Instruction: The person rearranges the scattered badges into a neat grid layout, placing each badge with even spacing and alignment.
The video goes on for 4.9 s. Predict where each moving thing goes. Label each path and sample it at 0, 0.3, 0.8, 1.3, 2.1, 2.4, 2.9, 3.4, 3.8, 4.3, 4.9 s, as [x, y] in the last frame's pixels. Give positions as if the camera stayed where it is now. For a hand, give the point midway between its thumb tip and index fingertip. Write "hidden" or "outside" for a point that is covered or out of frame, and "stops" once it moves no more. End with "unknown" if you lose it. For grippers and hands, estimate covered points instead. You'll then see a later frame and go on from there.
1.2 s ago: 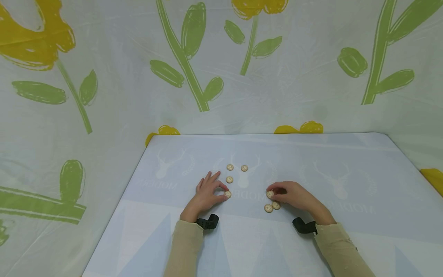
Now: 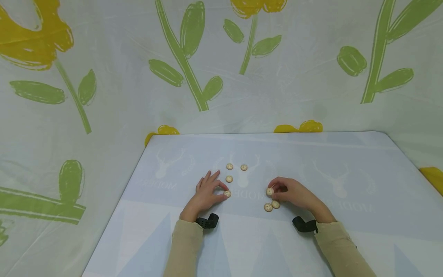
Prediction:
round gold badge: [270, 192] [269, 190] [268, 188] [266, 186] [258, 181] [256, 180] [252, 178] [249, 176] [246, 177] [244, 179] [243, 180]
right hand: [270, 194] [270, 192] [269, 191] [266, 188] [259, 182] [256, 182] [252, 180] [248, 177] [246, 178] [244, 180] [243, 181]

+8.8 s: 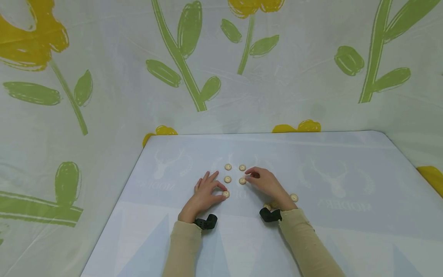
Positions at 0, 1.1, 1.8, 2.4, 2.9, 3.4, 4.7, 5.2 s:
round gold badge: [294, 198] [294, 198] [294, 198] [294, 198] [293, 198] [293, 197] [291, 192] [285, 187]
right hand: [245, 177] [261, 179] [280, 183] [291, 190] [294, 196] [293, 198] [290, 193] [285, 189]

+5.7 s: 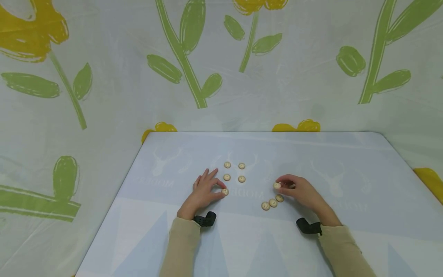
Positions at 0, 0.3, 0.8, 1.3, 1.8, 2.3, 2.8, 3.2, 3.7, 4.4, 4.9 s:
round gold badge: [277, 185] [273, 187] [263, 188] [253, 190] [246, 191] [243, 191] stops
right hand: [277, 188] [272, 189] [263, 190] [252, 193] [247, 193] [243, 194] [242, 194] [243, 195] [242, 196] [243, 192] [249, 189]

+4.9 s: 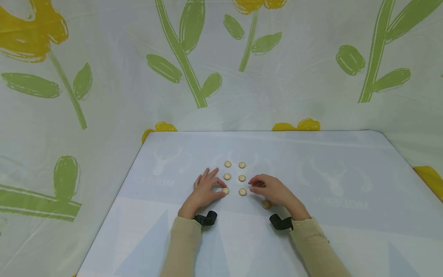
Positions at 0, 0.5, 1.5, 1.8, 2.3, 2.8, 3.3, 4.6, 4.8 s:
right hand: [249, 189] [255, 187] [277, 194] [278, 196] [278, 198] [278, 198] [277, 197] stops

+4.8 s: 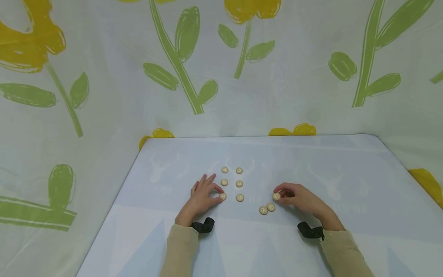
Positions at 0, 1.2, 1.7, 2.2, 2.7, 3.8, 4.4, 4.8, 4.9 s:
round gold badge: [276, 196] [272, 185] [265, 179] [259, 175] [255, 173] [252, 171] stops
right hand: [276, 199] [272, 186] [265, 180] [258, 176] [255, 173] stops

